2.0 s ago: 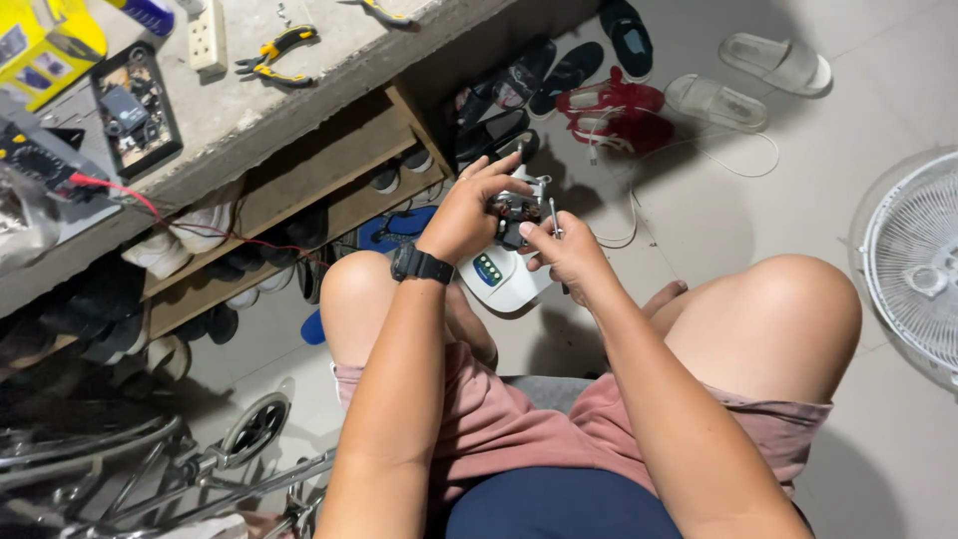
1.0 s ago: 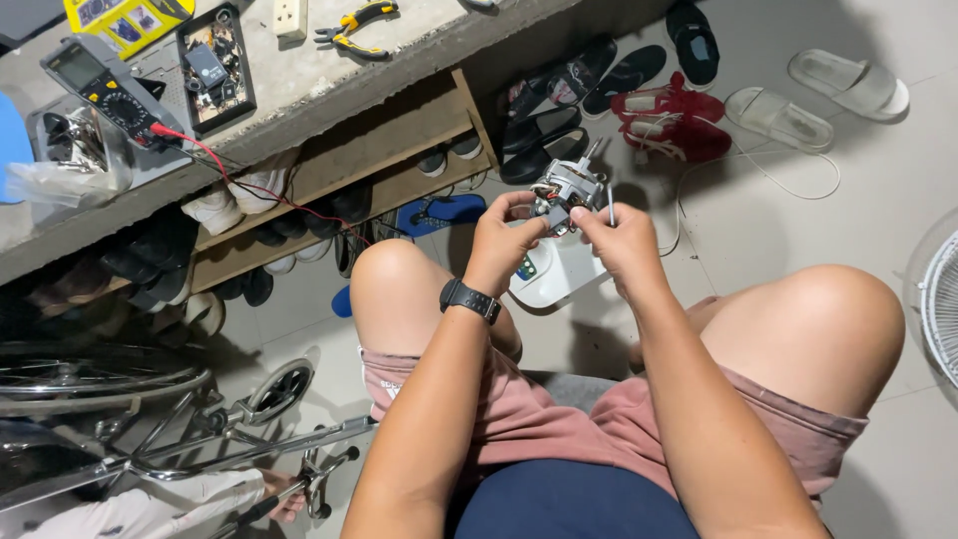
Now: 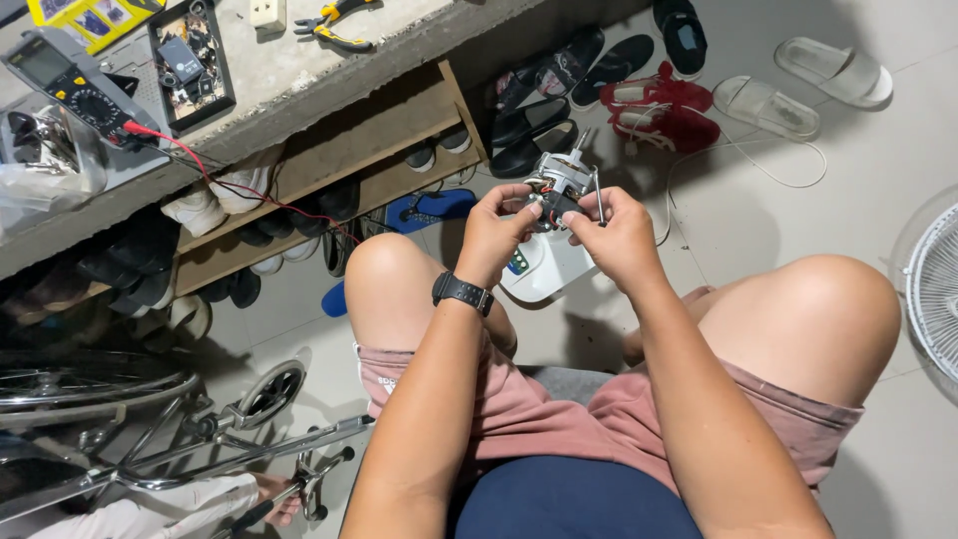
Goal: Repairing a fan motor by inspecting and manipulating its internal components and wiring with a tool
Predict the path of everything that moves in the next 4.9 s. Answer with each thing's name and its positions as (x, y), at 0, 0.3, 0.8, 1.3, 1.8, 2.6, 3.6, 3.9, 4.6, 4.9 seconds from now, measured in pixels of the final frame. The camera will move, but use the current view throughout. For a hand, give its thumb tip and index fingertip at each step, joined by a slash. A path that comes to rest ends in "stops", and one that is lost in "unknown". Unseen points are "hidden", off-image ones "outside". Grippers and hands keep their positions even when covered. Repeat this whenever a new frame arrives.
black-handled screwdriver: (603, 222) (611, 223) (626, 218) (625, 224) (623, 223) (601, 234) (611, 230) (608, 229) (623, 222) (627, 220)
black fan capacitor: (563, 207) (571, 210) (592, 206) (597, 196) (607, 197) (569, 206) (568, 213) (567, 216) (590, 203) (599, 190)
left hand: (539, 207)/(529, 192) (538, 206)/(528, 191) (537, 207)/(528, 192) (539, 206)/(530, 191) (539, 210)/(531, 193) (554, 226)/(536, 188) (542, 221)/(534, 192) (557, 215)/(536, 191) (546, 216)/(537, 189) (548, 217)/(540, 189)
right hand: (574, 220)/(583, 207) (577, 220)/(588, 206) (589, 211)/(607, 196) (603, 203)/(608, 198) (619, 187)/(613, 192) (578, 206)/(584, 200) (579, 219)/(585, 211) (575, 221)/(582, 214) (601, 208)/(599, 193) (613, 191)/(611, 178)

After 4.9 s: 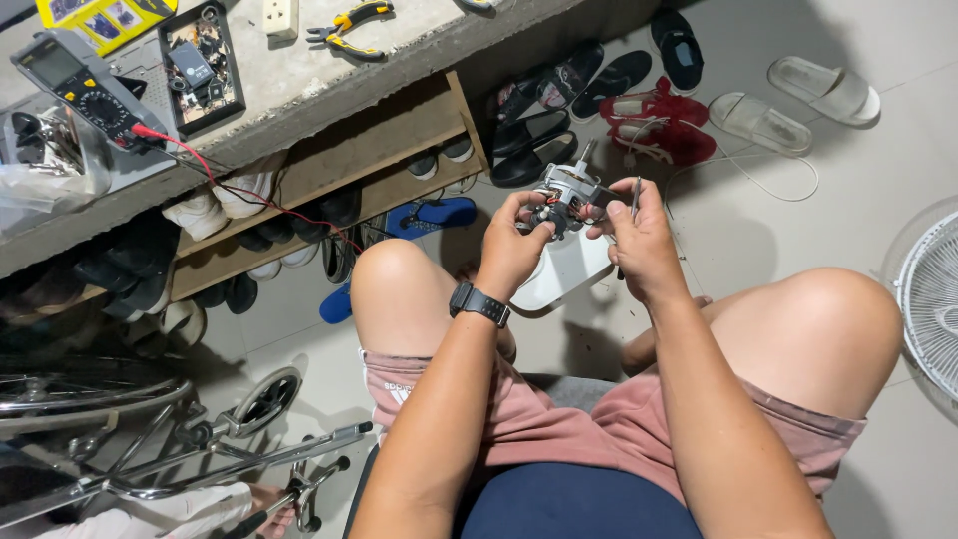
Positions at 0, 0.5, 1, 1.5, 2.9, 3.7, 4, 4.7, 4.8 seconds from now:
black fan capacitor: (602, 198) (582, 209) (601, 199) (620, 195) (595, 217) (609, 218) (595, 227) (587, 225) (585, 225)
left hand: (550, 224)/(542, 196) (555, 226)/(547, 199) (551, 223)/(544, 198) (552, 224)/(546, 199) (554, 224)/(588, 182) (580, 219)/(574, 207) (571, 216)/(571, 205) (566, 224)/(573, 209) (564, 222)/(568, 205)
right hand: (615, 200)/(613, 186) (596, 204)/(586, 190) (589, 204)/(598, 181) (625, 203)/(623, 176) (594, 236)/(593, 197) (605, 209)/(606, 195) (593, 222)/(593, 208) (585, 222)/(592, 203) (584, 222)/(592, 207)

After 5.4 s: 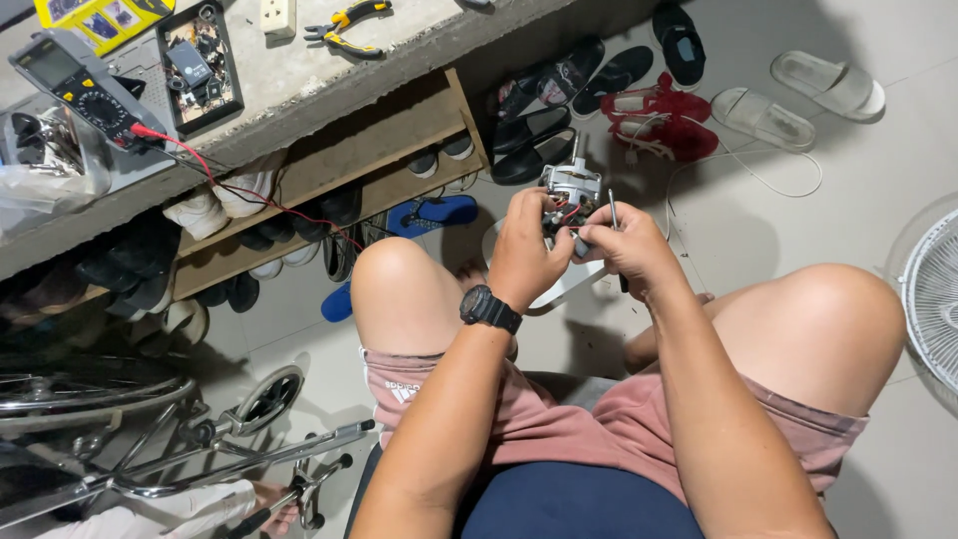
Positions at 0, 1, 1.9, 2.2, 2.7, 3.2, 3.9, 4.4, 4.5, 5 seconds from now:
black-handled screwdriver: (617, 240) (606, 255) (619, 243) (619, 244) (621, 247) (625, 258) (621, 248) (620, 242) (620, 241) (611, 248)
black fan capacitor: (584, 243) (590, 254) (590, 227) (591, 223) (593, 224) (591, 233) (583, 227) stops
left hand: (564, 234)/(552, 210) (577, 250)/(567, 165) (559, 233)/(565, 163) (555, 236)/(569, 171) (572, 234)/(582, 212) (580, 237)/(576, 236) (561, 228)/(554, 231) (565, 240)/(544, 226) stops
right hand: (584, 231)/(588, 223) (581, 232)/(576, 226) (587, 237)/(598, 207) (588, 235)/(594, 207) (586, 237)/(595, 213) (589, 245)/(601, 231) (586, 232)/(593, 220) (586, 227)/(590, 215) stops

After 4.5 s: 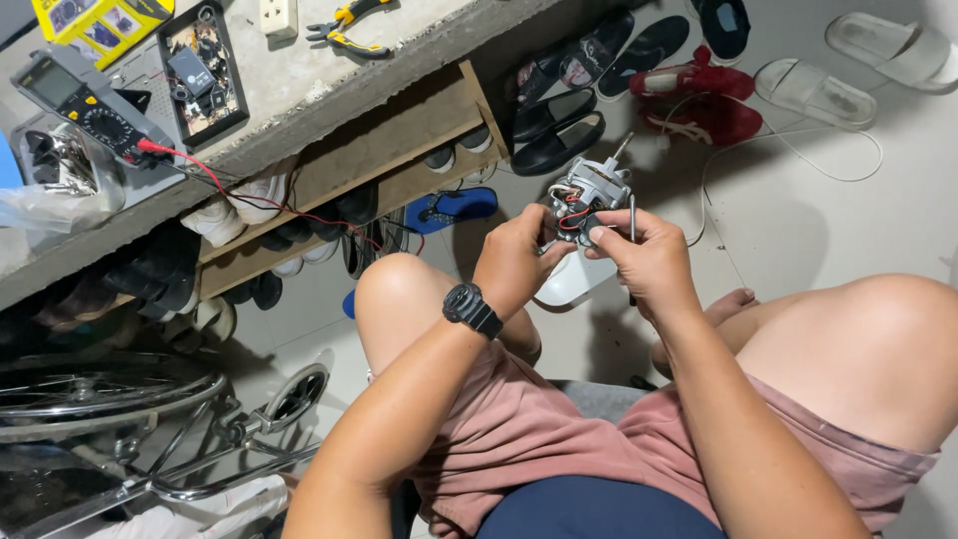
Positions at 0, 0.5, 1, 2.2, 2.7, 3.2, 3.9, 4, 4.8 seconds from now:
black fan capacitor: (593, 226) (591, 230) (594, 231) (602, 234) (605, 263) (606, 249) hidden hidden hidden
left hand: (572, 250)/(549, 229) (573, 249)/(555, 226) (571, 251)/(556, 227) (569, 250)/(554, 220) (576, 248)/(561, 193) (575, 249)/(572, 206) (581, 253)/(578, 200) (582, 253)/(581, 199) (601, 256)/(573, 198)
right hand: (596, 235)/(600, 220) (591, 235)/(596, 220) (593, 238)/(599, 217) (601, 239)/(601, 219) (612, 245)/(610, 229) (579, 240)/(604, 217) (602, 231)/(601, 224) (604, 230)/(604, 223) (623, 216)/(617, 215)

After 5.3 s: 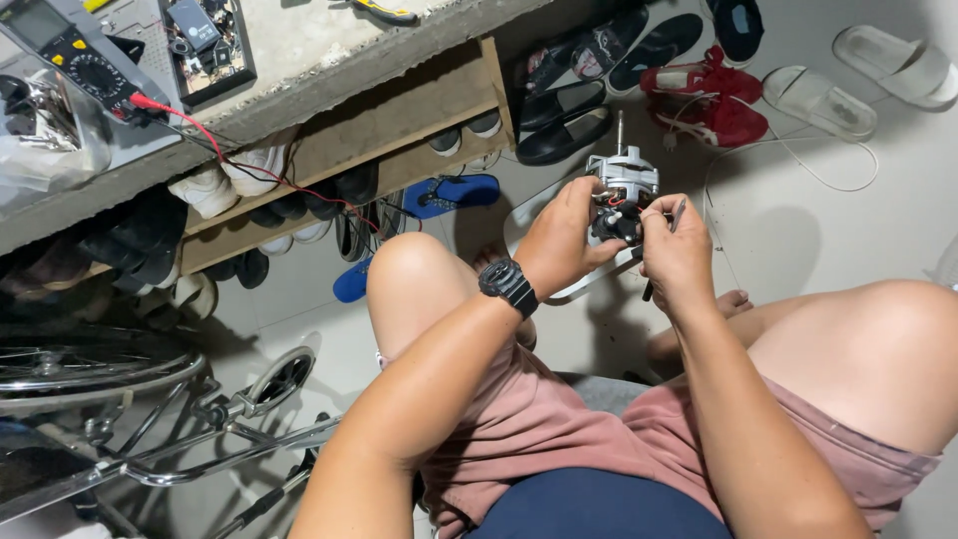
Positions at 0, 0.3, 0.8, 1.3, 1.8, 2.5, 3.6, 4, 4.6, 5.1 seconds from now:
black fan capacitor: hidden hidden hidden hidden hidden hidden (638, 243) (624, 243) (621, 220) (610, 219)
left hand: (621, 251)/(602, 188) (617, 249)/(601, 190) (613, 245)/(597, 187) (611, 240)/(613, 200) (614, 236)/(615, 201) (614, 239)/(610, 205) (610, 239)/(605, 202) stops
right hand: (653, 216)/(647, 216) (648, 214)/(644, 213) (641, 207)/(643, 211) (643, 208)/(645, 201) (632, 211)/(634, 206) (629, 215)/(624, 216) (648, 230)/(647, 222) (638, 250)/(638, 220) (630, 225)/(641, 211) (624, 229)/(627, 223)

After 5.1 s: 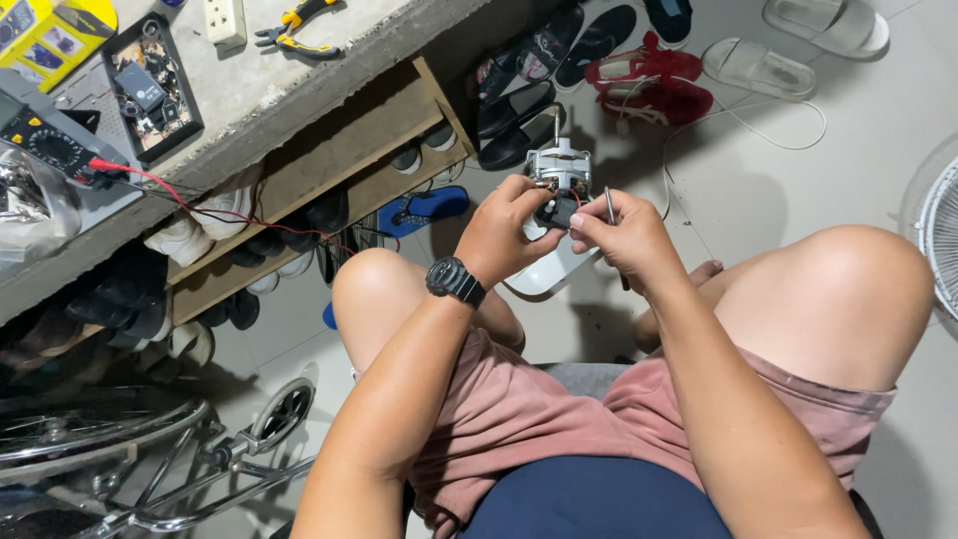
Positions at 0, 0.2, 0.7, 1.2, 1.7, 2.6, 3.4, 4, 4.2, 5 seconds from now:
left hand: (558, 233)/(552, 196) (556, 234)/(552, 196) (560, 231)/(550, 195) (547, 213)/(547, 199) (545, 204)/(549, 196) (550, 216)/(556, 191) (552, 219)/(556, 194) (560, 222)/(558, 191) (561, 226)/(558, 192) (550, 229)/(552, 203)
right hand: (577, 220)/(580, 214) (580, 219)/(582, 213) (573, 220)/(581, 210) (577, 220)/(575, 214) (569, 220)/(573, 216) (579, 214)/(585, 198) (578, 218)/(578, 208) (579, 203)/(580, 203) (572, 214)/(579, 203) (594, 204)/(598, 192)

